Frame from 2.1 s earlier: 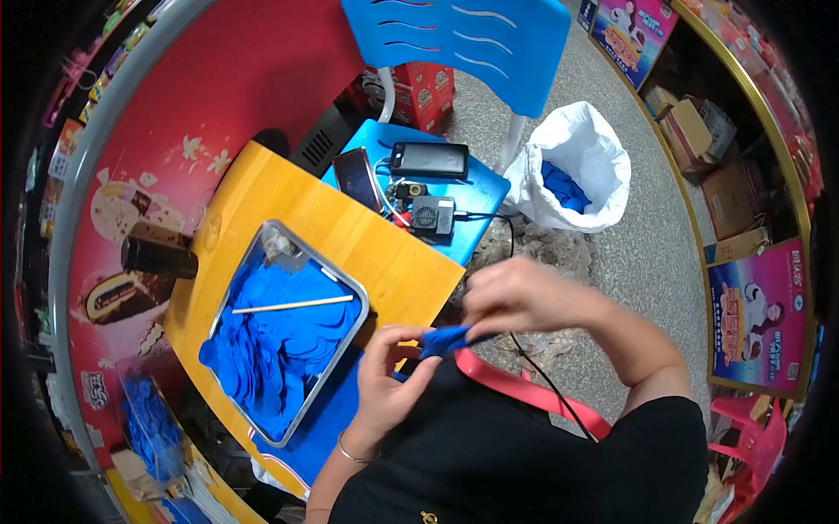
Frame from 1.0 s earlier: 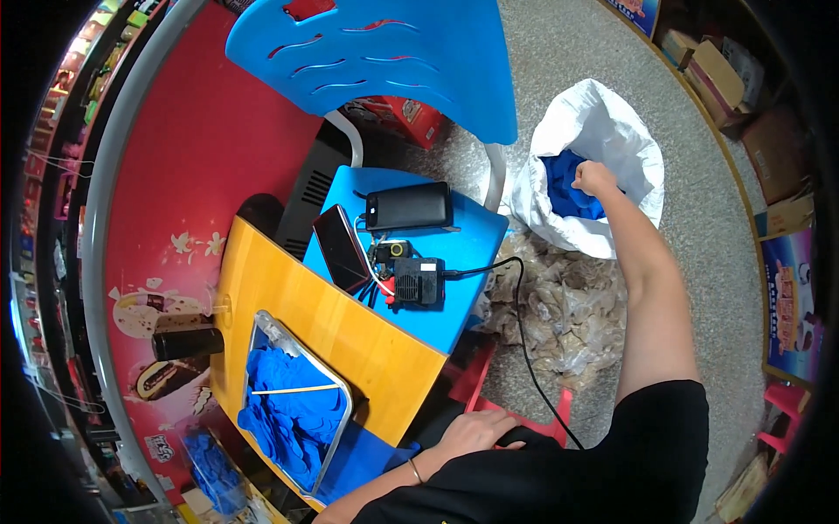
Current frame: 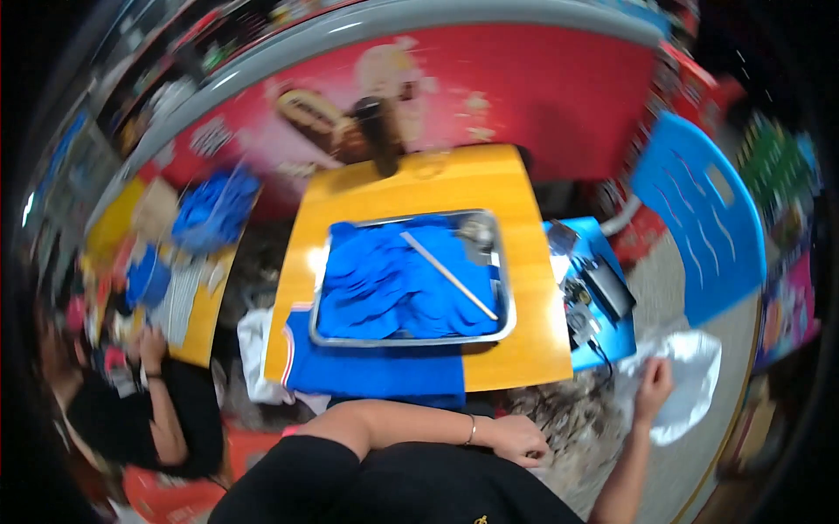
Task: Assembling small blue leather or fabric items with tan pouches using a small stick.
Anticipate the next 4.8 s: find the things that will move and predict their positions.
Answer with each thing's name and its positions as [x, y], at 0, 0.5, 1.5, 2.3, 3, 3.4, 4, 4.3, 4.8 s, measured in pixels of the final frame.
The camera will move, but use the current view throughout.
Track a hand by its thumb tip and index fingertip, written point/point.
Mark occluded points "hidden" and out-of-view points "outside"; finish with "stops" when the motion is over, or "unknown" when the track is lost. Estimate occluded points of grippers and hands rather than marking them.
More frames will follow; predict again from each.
blue fabric piece: hidden hidden [366, 341] [365, 336] [363, 348] [348, 358] [353, 358] [356, 346] [363, 345]
left hand: [542, 458]/[538, 447] [463, 410]/[467, 404] [350, 346]/[352, 336] [355, 355]/[332, 340] [363, 354]/[356, 355] [347, 363]/[344, 360] [350, 363]/[347, 364] [352, 361]/[346, 361] [363, 358]/[360, 347]
right hand: [655, 357]/[649, 361] [485, 350]/[486, 345] [375, 354]/[382, 356] [371, 348]/[382, 346] [367, 347]/[371, 347] [348, 360]/[357, 356] [352, 367]/[360, 360] [368, 353]/[371, 342] [364, 366]/[367, 346]

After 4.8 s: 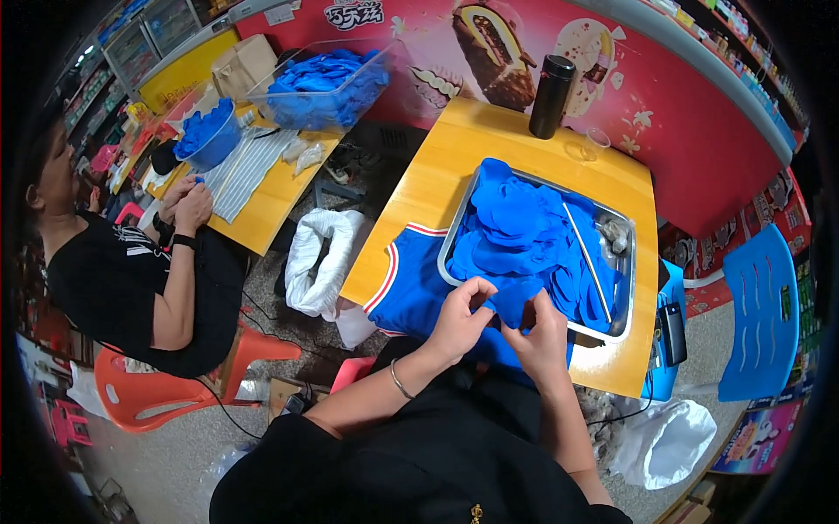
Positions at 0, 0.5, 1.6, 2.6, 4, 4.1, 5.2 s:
blue fabric piece: [511, 297] [511, 282] [541, 290] [543, 293] [505, 293] stops
left hand: [499, 309]/[504, 297] [507, 293]/[501, 287] [528, 305]/[524, 299] [524, 298]/[526, 286] [501, 285]/[490, 282] [501, 285]/[490, 282] [505, 300]/[508, 282]
right hand: [506, 320]/[520, 300] [521, 297]/[521, 297] [535, 296]/[546, 274] [543, 299]/[547, 278] [512, 305]/[520, 301] [512, 307]/[520, 303] [515, 307]/[523, 310]

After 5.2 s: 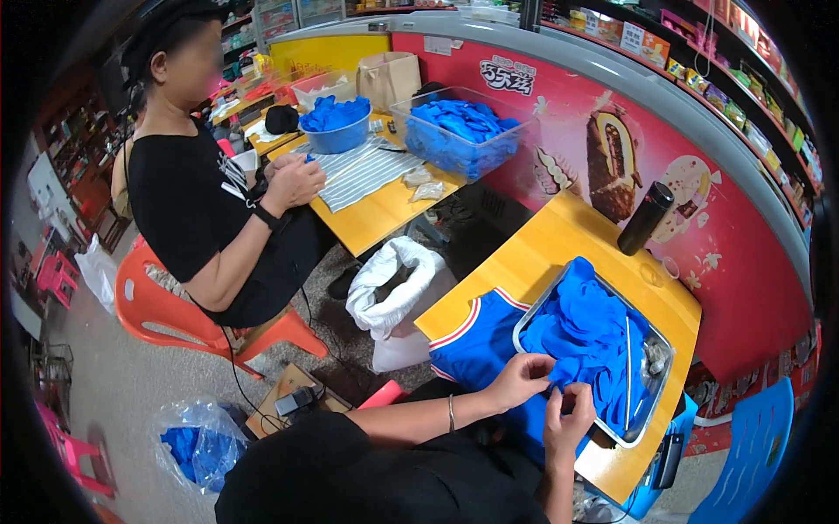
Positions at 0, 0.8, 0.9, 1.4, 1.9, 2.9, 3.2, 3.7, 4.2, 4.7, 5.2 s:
blue fabric piece: [561, 376] [572, 378] [573, 378] [576, 374] [568, 376] [573, 380] [574, 381] [567, 395] [567, 391] [562, 388] [565, 398]
left hand: [555, 379]/[563, 366] [565, 386]/[563, 369] [563, 385]/[564, 367] [563, 378]/[561, 364] [555, 382]/[547, 375] [568, 393]/[563, 386] [569, 393]/[566, 390] [557, 389]/[552, 390] [567, 389]/[553, 393] [556, 381]/[542, 386] [557, 383]/[551, 387]
right hand: [563, 387]/[569, 392] [575, 389]/[576, 393] [571, 391]/[575, 395] [578, 382]/[578, 389] [569, 382]/[569, 392] [577, 385]/[576, 389] [581, 385]/[580, 391] [580, 385]/[581, 389] [580, 386]/[583, 379] [563, 387]/[572, 381] [575, 400]/[587, 393]

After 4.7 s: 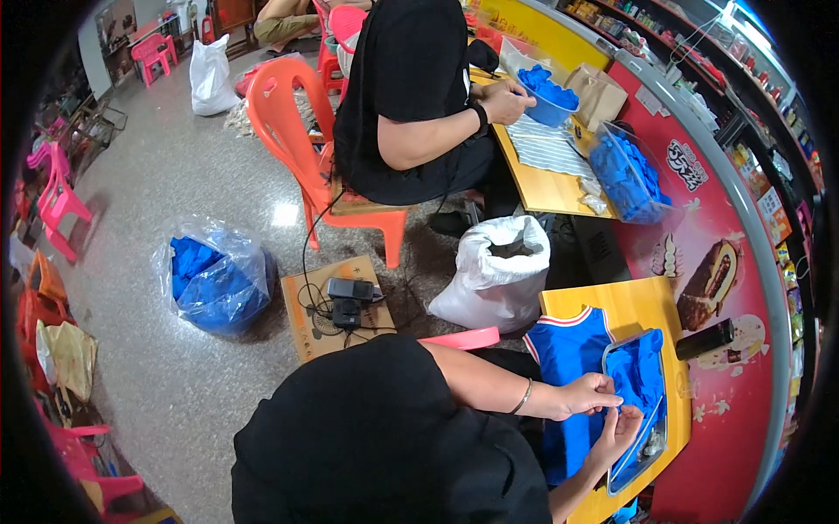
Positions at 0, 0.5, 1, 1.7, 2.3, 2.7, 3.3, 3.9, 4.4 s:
left hand: [624, 396]/[611, 396] [623, 398]/[617, 400] [620, 398]/[607, 405] [618, 390]/[605, 398] [617, 393]/[606, 403] [616, 395]/[617, 391] [618, 392]/[620, 394] [614, 396]/[618, 397] [607, 407]/[608, 407]

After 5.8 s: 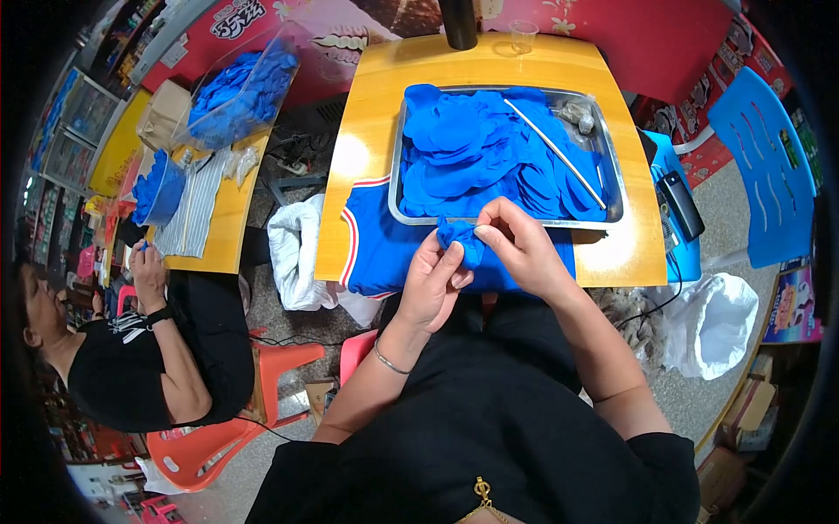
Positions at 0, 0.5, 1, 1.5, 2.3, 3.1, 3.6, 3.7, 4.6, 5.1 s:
blue fabric piece: [461, 240] [469, 239] [467, 236] [462, 252] [448, 256] [454, 263] [466, 268] [460, 268] [467, 261] [458, 246]
left hand: [460, 239]/[466, 227] [469, 246]/[477, 232] [459, 242]/[470, 225] [457, 241]/[467, 237] [448, 243]/[450, 246] [457, 263]/[438, 269] [466, 257]/[455, 243] [470, 258]/[455, 238] [466, 254]/[467, 245] [460, 245]/[456, 234]
right hand: [483, 227]/[488, 228] [486, 224]/[492, 224] [487, 218]/[489, 213] [481, 238]/[487, 236] [474, 265]/[483, 253] [469, 254]/[470, 244] [480, 249]/[480, 241] [481, 250]/[482, 241] [484, 238]/[487, 231] [474, 253]/[483, 233]

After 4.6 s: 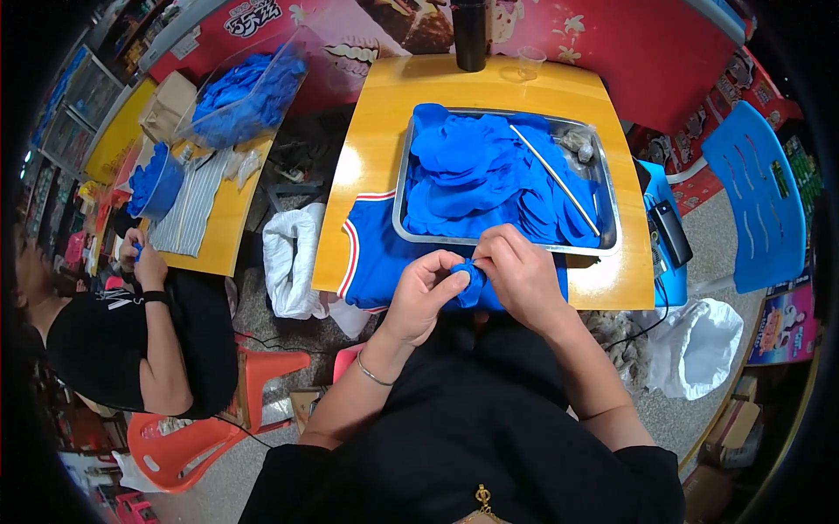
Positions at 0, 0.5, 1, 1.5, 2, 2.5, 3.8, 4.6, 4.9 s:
blue fabric piece: [469, 280] [461, 266] [459, 264] [474, 272] [474, 282] [468, 274] [485, 269] [488, 252] [451, 236]
left hand: [468, 274]/[470, 266] [464, 265]/[459, 255] [451, 258]/[448, 249] [466, 272]/[469, 268] [463, 273]/[479, 269] [441, 264]/[476, 262] [474, 278]/[463, 271] [464, 252]/[464, 243] [437, 234]/[436, 223]
right hand: [486, 260]/[490, 254] [476, 274]/[486, 255] [480, 272]/[490, 256] [500, 254]/[505, 246] [501, 254]/[504, 245] [500, 257]/[501, 248] [504, 253]/[511, 253] [519, 241]/[527, 238] [549, 216]/[549, 201]

